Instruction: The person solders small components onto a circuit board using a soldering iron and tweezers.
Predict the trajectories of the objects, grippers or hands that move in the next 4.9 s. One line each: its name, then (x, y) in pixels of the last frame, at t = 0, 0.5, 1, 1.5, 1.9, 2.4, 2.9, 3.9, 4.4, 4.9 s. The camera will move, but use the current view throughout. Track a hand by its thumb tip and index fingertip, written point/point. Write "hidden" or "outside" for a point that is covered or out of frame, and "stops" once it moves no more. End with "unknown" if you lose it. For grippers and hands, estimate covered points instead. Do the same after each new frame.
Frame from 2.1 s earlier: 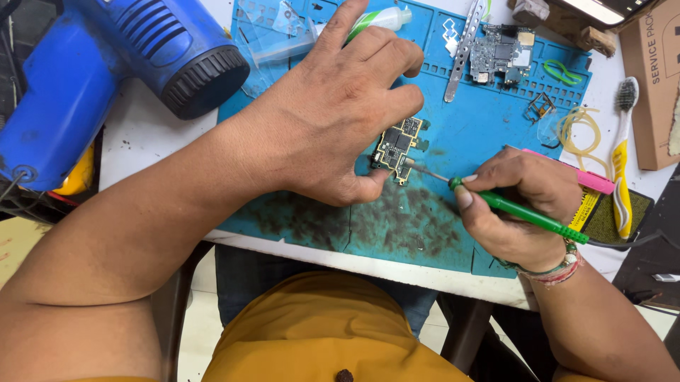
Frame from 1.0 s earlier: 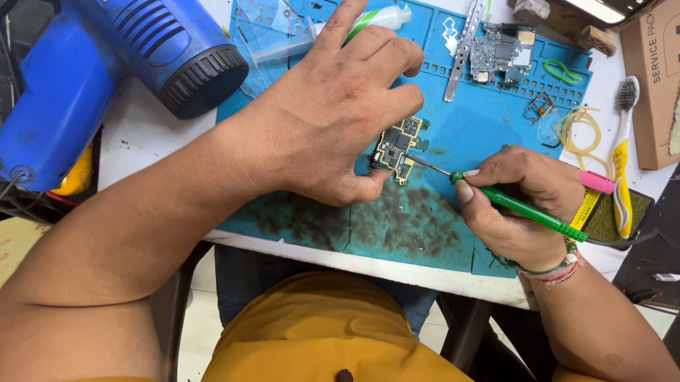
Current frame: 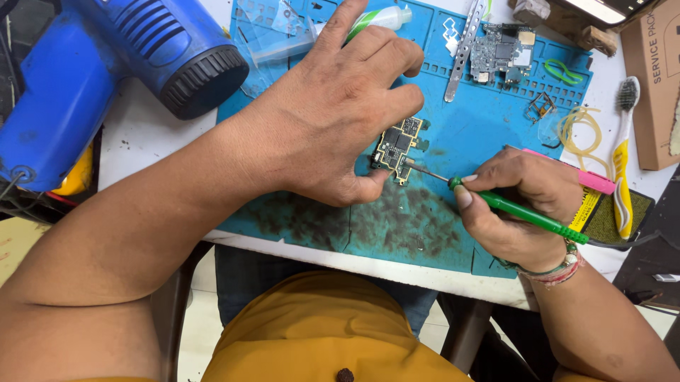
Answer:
left hand: (378, 173)/(399, 107) (381, 174)/(400, 108) (382, 178)/(400, 112) (381, 185)/(394, 148) stops

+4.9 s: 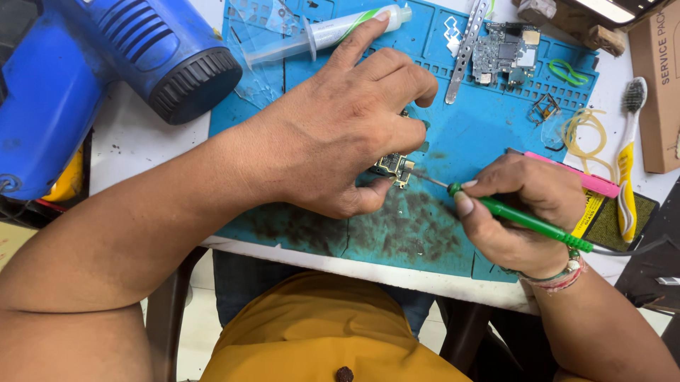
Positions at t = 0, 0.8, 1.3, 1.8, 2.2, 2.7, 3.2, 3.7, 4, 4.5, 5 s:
green soldering iron: (500, 210) (501, 209) (499, 209) (501, 206) (504, 209) (535, 215) (566, 179) (516, 200) (517, 196) (516, 198) (524, 195)
left hand: (378, 186)/(394, 150) (378, 184)/(398, 147) (380, 185)/(397, 149) (378, 185)/(395, 149) (378, 185)/(395, 148) (380, 186)/(397, 147) (392, 187)/(405, 110) (398, 184)/(400, 96) (389, 186)/(397, 118) (377, 187)/(388, 124) (382, 186)/(386, 124)
right hand: (465, 196)/(478, 193) (465, 193)/(480, 191) (465, 195)/(480, 191) (465, 192)/(479, 189) (466, 194)/(481, 192) (501, 188)/(515, 187) (533, 162)/(536, 164) (480, 175)/(494, 177) (482, 171)/(498, 172) (483, 172)/(498, 173) (487, 173)/(508, 167)

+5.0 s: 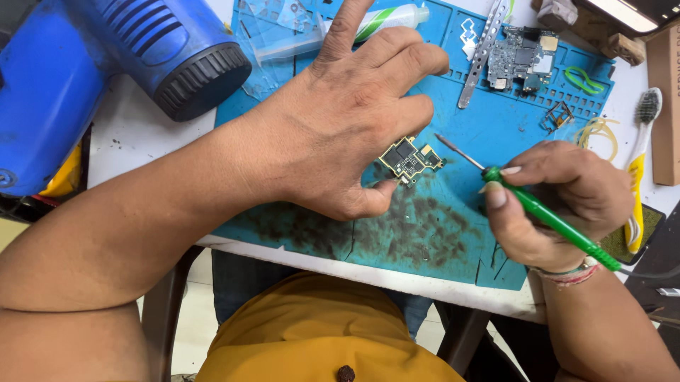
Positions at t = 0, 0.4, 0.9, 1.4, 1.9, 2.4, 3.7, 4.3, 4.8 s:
green soldering iron: (533, 206) (511, 212) (506, 214) (510, 212) (506, 213) (517, 212) stops
right hand: (495, 182)/(518, 177) (471, 186)/(492, 185) (470, 187)/(492, 186) (472, 186)/(493, 187) (475, 192)/(491, 186) (480, 186)/(497, 185) stops

